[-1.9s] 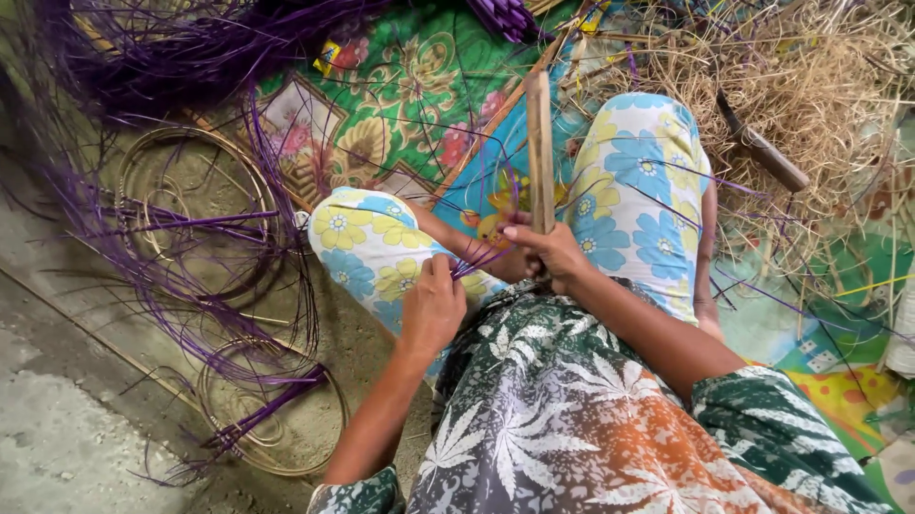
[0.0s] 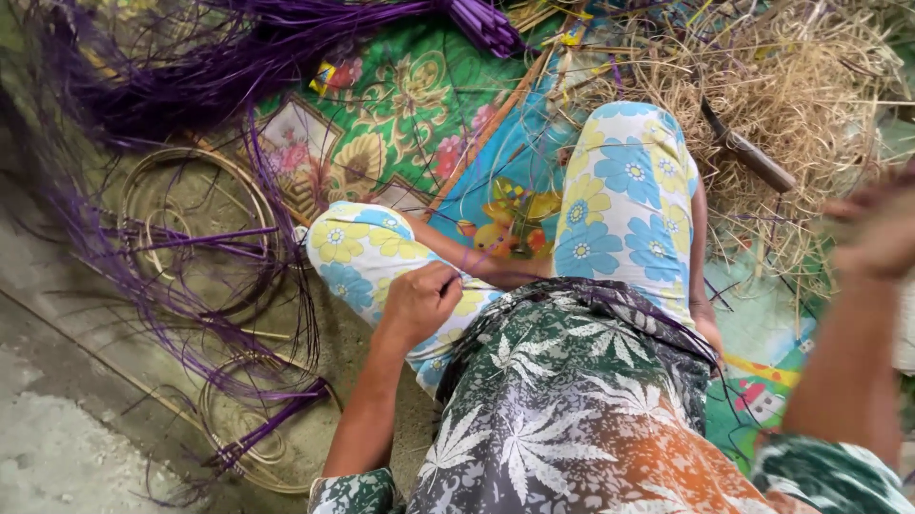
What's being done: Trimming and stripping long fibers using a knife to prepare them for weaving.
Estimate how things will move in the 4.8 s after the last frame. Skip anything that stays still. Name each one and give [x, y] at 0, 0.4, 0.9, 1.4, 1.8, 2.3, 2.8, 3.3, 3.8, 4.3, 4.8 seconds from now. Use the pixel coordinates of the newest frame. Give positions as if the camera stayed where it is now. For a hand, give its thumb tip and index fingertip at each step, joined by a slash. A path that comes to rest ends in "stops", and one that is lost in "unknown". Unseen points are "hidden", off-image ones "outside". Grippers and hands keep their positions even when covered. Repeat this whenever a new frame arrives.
flat wooden scraping blade: hidden [394, 206] [379, 221] [405, 148] [519, 53] [375, 153] [353, 236] [538, 44] [474, 189] [397, 363] [389, 196]
thin bunch of purple fiber strands: [586, 293] [472, 298] [471, 295] [465, 260] [503, 247] [461, 280] [444, 304] [511, 249] [455, 281] [483, 325] [463, 297]
left hand: [463, 278]/[450, 289] [458, 291]/[448, 298] [457, 283]/[450, 289] [463, 276]/[454, 298] [472, 327]/[469, 342] [456, 299]/[452, 317] [449, 296]/[444, 320] [466, 345]/[465, 367] [435, 309]/[442, 327] [439, 306]/[438, 323] [442, 297]/[444, 323]
right hand: outside/[905, 177] [442, 275]/[452, 279] [442, 260]/[442, 249] [457, 191]/[469, 204] [536, 98]/[548, 123] [424, 234]/[441, 246] [424, 267]/[437, 268] [562, 88]/[564, 108] [453, 246]/[481, 250] [441, 315]/[426, 298] [445, 219]/[451, 225]

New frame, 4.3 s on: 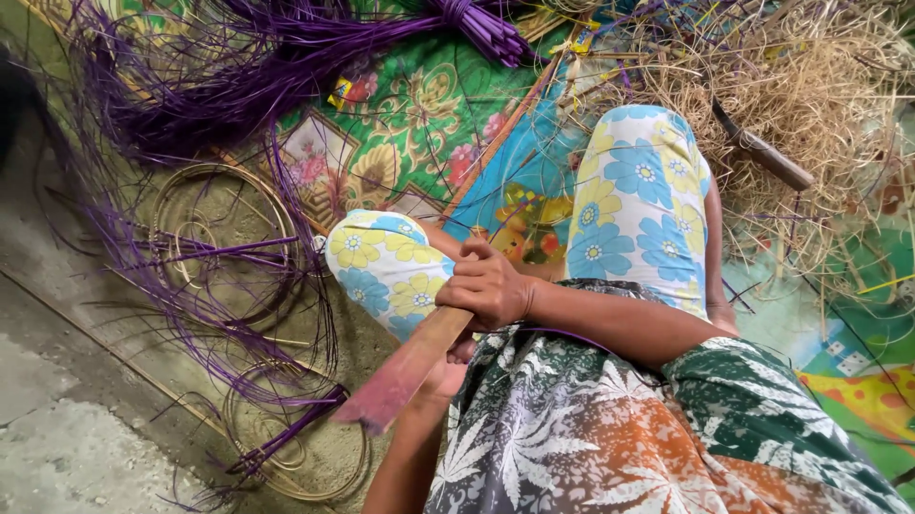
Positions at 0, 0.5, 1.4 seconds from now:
flat wooden scraping blade: [409, 364] [400, 201] [418, 122]
thin bunch of purple fiber strands: [493, 327] [473, 299] [478, 268]
left hand: [450, 309]/[449, 325] [453, 300]/[456, 326] [471, 302]/[465, 319]
right hand: [452, 316]/[437, 301] [454, 223]/[461, 228] [456, 209]/[469, 208]

